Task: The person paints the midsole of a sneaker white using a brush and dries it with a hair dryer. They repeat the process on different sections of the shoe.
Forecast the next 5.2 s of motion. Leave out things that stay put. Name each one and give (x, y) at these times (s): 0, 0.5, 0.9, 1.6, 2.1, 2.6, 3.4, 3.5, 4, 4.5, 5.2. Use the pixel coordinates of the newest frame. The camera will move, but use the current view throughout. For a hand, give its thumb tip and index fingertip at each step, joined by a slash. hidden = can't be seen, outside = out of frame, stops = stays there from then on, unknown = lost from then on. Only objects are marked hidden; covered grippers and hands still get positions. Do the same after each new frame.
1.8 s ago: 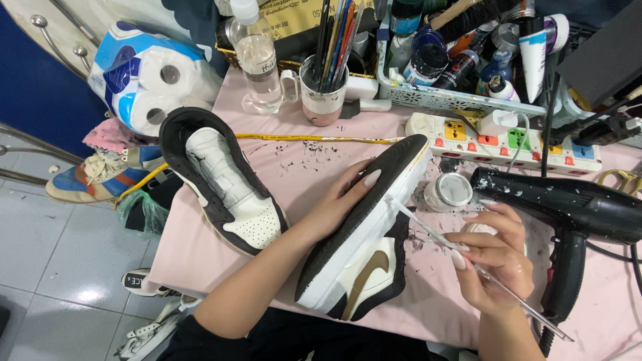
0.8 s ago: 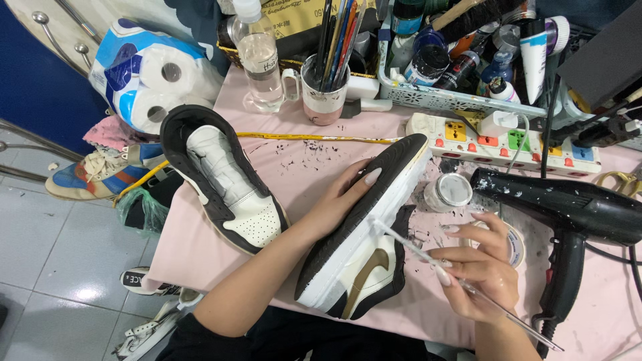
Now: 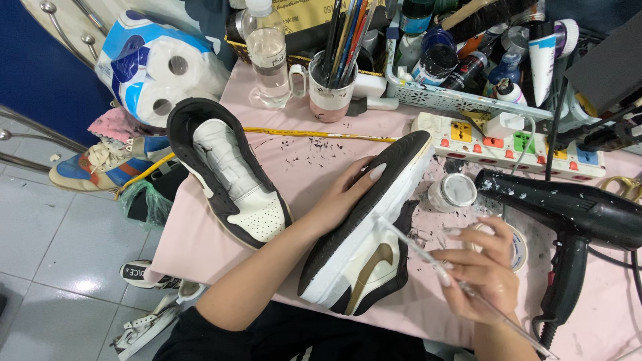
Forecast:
clear-handled paintbrush: (465, 287) (458, 292) (447, 304) (507, 257) (514, 257) (511, 266) (503, 276) (504, 266) (552, 193) (515, 185) (556, 186)
right hand: (436, 266)/(450, 270) (431, 267)/(445, 272) (423, 287)/(435, 286) (489, 237)/(497, 241) (491, 232)/(500, 238) (482, 239)/(489, 241) (470, 249)/(480, 254) (478, 243)/(489, 248) (551, 188)/(555, 197) (475, 182)/(484, 185) (526, 171)/(531, 182)

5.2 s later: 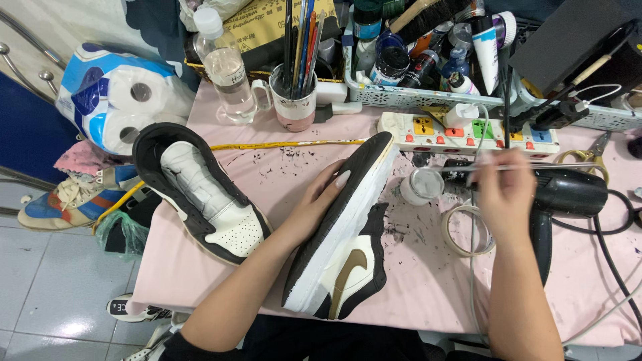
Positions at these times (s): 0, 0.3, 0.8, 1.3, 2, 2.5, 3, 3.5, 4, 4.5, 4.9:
clear-handled paintbrush: (510, 167) (520, 168) (490, 247) (473, 260) (471, 250) (477, 254) (471, 259) (458, 267) (474, 245) (486, 233) (477, 244)
right hand: (482, 157)/(488, 166) (517, 155)/(517, 171) (474, 231)/(491, 228) (448, 246)/(457, 242) (453, 237)/(454, 233) (450, 238)/(451, 236) (451, 250)/(463, 240) (433, 257)/(444, 253) (459, 230)/(475, 225) (466, 218)/(487, 222) (460, 228)/(479, 223)

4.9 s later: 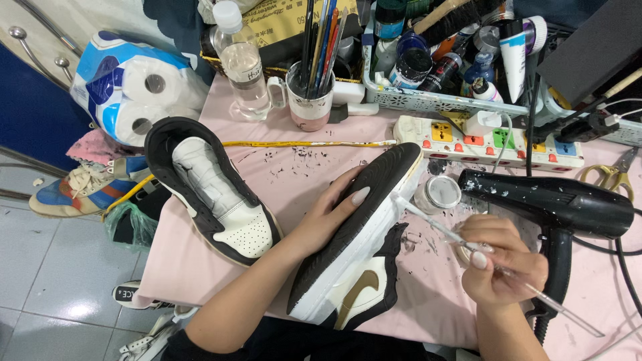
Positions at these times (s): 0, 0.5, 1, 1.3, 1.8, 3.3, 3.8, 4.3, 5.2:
clear-handled paintbrush: (497, 266) (504, 260) (498, 275) (515, 260) (521, 254) (533, 243) (489, 299) (504, 302) (522, 264)
right hand: (479, 247)/(500, 243) (483, 241)/(508, 241) (476, 259)/(497, 251) (498, 243)/(521, 244) (502, 238)/(525, 239) (520, 225)/(528, 233) (476, 276)/(509, 270) (479, 268)/(493, 267) (512, 242)/(515, 248)

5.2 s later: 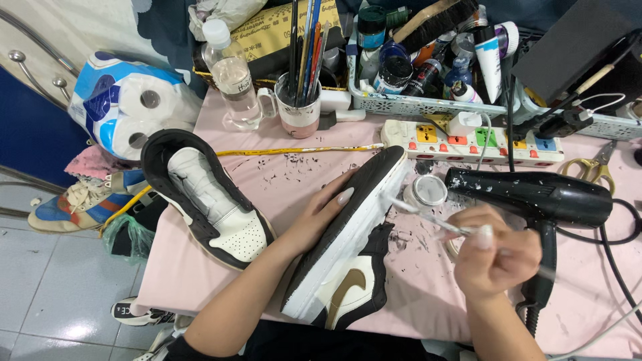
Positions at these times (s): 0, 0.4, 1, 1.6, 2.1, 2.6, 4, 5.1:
clear-handled paintbrush: (497, 248) (449, 244) (412, 259) stops
black hair dryer: (540, 197) (540, 197) (544, 198) (580, 163) (553, 192) (540, 210) (546, 187) (571, 124)
left hand: (348, 195)/(357, 172) (336, 185)/(347, 169) (332, 178)/(338, 167) (334, 178)/(341, 176) (336, 176)/(340, 176) (335, 175)/(338, 174) (334, 178)/(345, 176) (338, 182)/(347, 173)
right hand: (488, 228)/(492, 235) (435, 242)/(437, 234) (523, 240)/(531, 248) (542, 234)/(563, 210) (520, 245)/(540, 216) (519, 249)/(544, 220) (531, 234)/(553, 208) (565, 205)/(589, 189)

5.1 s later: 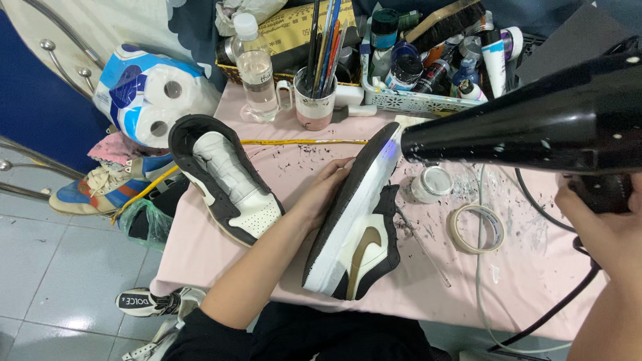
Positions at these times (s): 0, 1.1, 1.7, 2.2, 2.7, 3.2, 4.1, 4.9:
clear-handled paintbrush: (420, 243) (420, 243) (420, 243) (420, 243) (420, 243) (420, 243) (418, 238) (512, 161)
black hair dryer: (567, 118) (568, 137) (584, 112) (566, 169) (588, 185) (583, 139) (538, 181) (538, 181)
right hand: (561, 193)/(582, 178) (559, 201)/(581, 189) (557, 186)/(582, 173) (530, 209)/(556, 184) (535, 213)/(573, 189) (549, 193)/(562, 188) (412, 246)/(414, 221) (488, 161)/(487, 160)

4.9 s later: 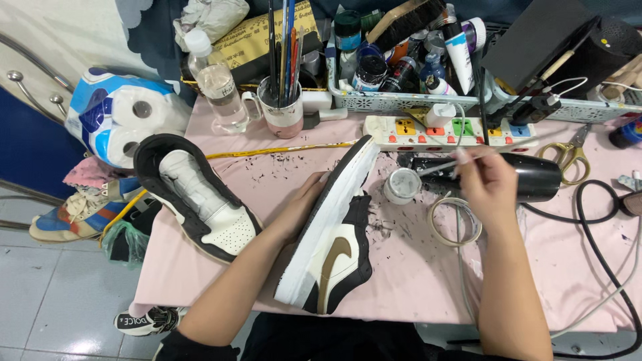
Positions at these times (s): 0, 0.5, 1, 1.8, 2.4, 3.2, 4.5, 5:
clear-handled paintbrush: (478, 156) (448, 168) (480, 150) (479, 158) (453, 196) (449, 242) (431, 275) (454, 215)
right hand: (460, 156)/(460, 155) (418, 180)/(419, 172) (456, 154)/(456, 158) (457, 148)/(469, 159) (452, 181)/(465, 187) (429, 211)/(434, 207) (396, 226)/(404, 234) (430, 199)/(438, 204)

